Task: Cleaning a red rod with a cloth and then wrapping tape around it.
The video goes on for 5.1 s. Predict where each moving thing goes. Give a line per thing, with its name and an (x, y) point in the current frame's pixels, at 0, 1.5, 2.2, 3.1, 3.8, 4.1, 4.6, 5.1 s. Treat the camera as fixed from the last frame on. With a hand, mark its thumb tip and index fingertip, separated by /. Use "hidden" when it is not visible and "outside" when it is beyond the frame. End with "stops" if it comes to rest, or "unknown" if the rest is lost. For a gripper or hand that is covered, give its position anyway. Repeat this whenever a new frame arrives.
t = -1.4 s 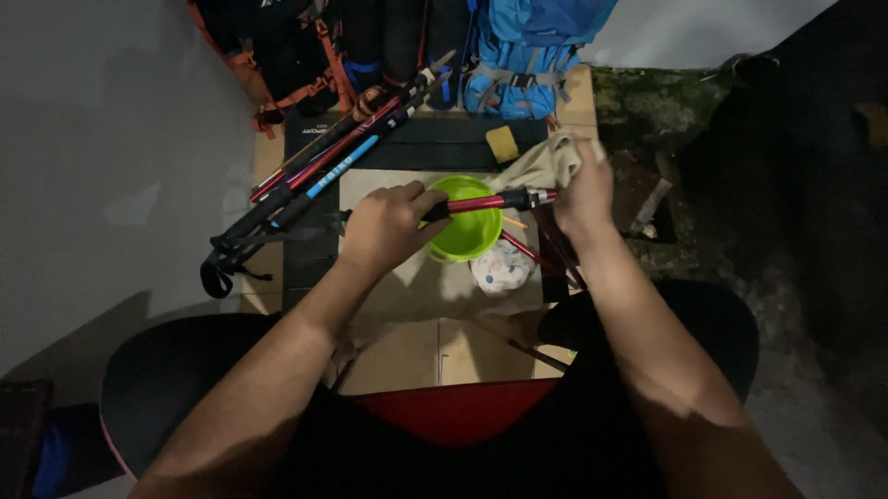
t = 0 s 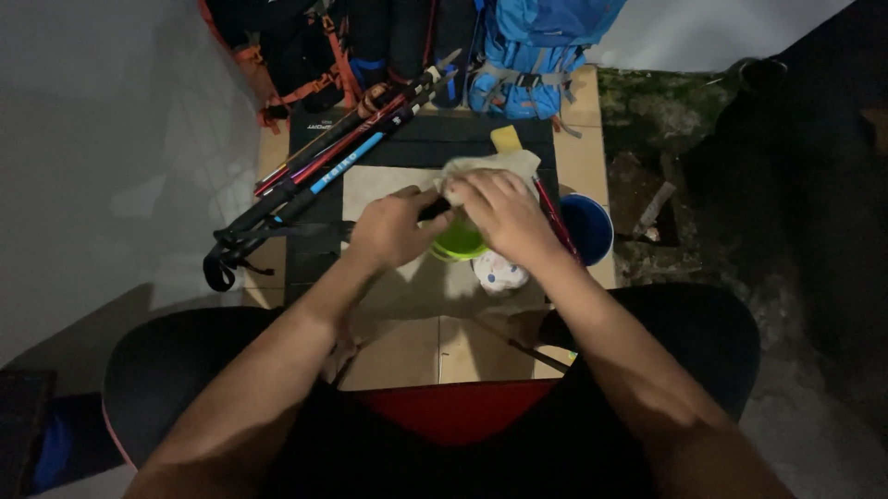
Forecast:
red pole section with black grip: (438, 208) (445, 217) (425, 185) (353, 127) (439, 177) (445, 212) (440, 221) (454, 217)
beige cleaning cloth: (497, 168) (485, 181) (425, 214) hidden (501, 328) (537, 310) (476, 232) (556, 181)
thin red rod with metal tip: hidden hidden hidden (480, 283) (452, 276) stops
left hand: (455, 215)/(441, 199) (434, 213)/(434, 176) (403, 206)/(416, 158) (399, 150)/(387, 136) (419, 214)/(423, 190) (420, 233)/(423, 217) (442, 233)/(432, 220) (433, 226)/(425, 221)
right hand: (462, 204)/(446, 182) (475, 196)/(480, 170) (470, 208)/(461, 174) (497, 277)/(480, 243) (506, 324)/(499, 296) (529, 292)/(524, 269) (467, 225)/(476, 192) (530, 168)/(542, 158)

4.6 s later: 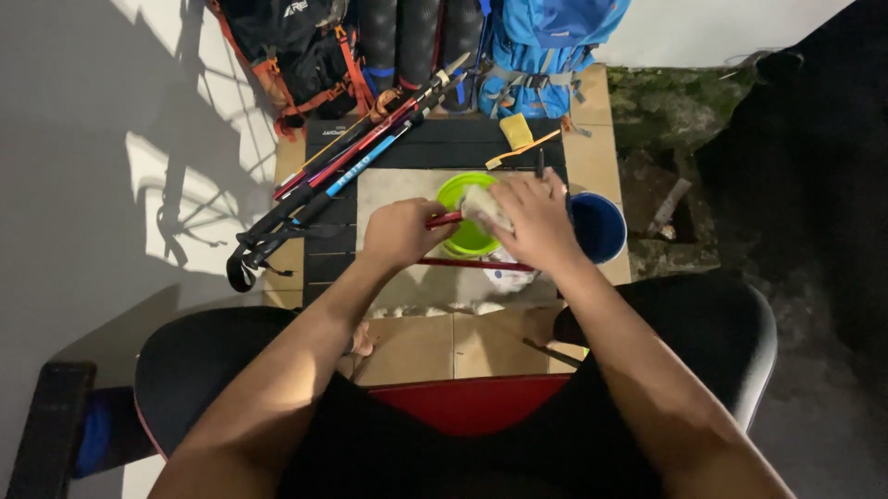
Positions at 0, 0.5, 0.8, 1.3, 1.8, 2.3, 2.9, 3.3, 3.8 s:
red pole section with black grip: (452, 216) (466, 213) (447, 208) (443, 206) (438, 207) (439, 206) (431, 199) (438, 204) (443, 204)
beige cleaning cloth: (486, 207) (558, 156) (592, 142) (545, 202) (525, 191) stops
orange toothbrush: (523, 150) (523, 150) (523, 150) (523, 150) (523, 150) (518, 144) (558, 135) (483, 225) (491, 216)
left hand: (454, 228)/(444, 216) (445, 222)/(438, 217) (436, 214)/(434, 215) (433, 222)/(429, 216) (430, 222)/(422, 214) (428, 227)/(419, 216) (425, 219)/(416, 208) (428, 222)/(423, 208) (430, 224)/(428, 208)
right hand: (479, 220)/(487, 187) (539, 162)/(552, 154) (578, 147)/(590, 150) (552, 195)/(548, 196) (542, 143)/(543, 135) (526, 164)/(520, 155) (587, 149)/(581, 156) (513, 236)/(515, 235) (527, 226)/(528, 228)

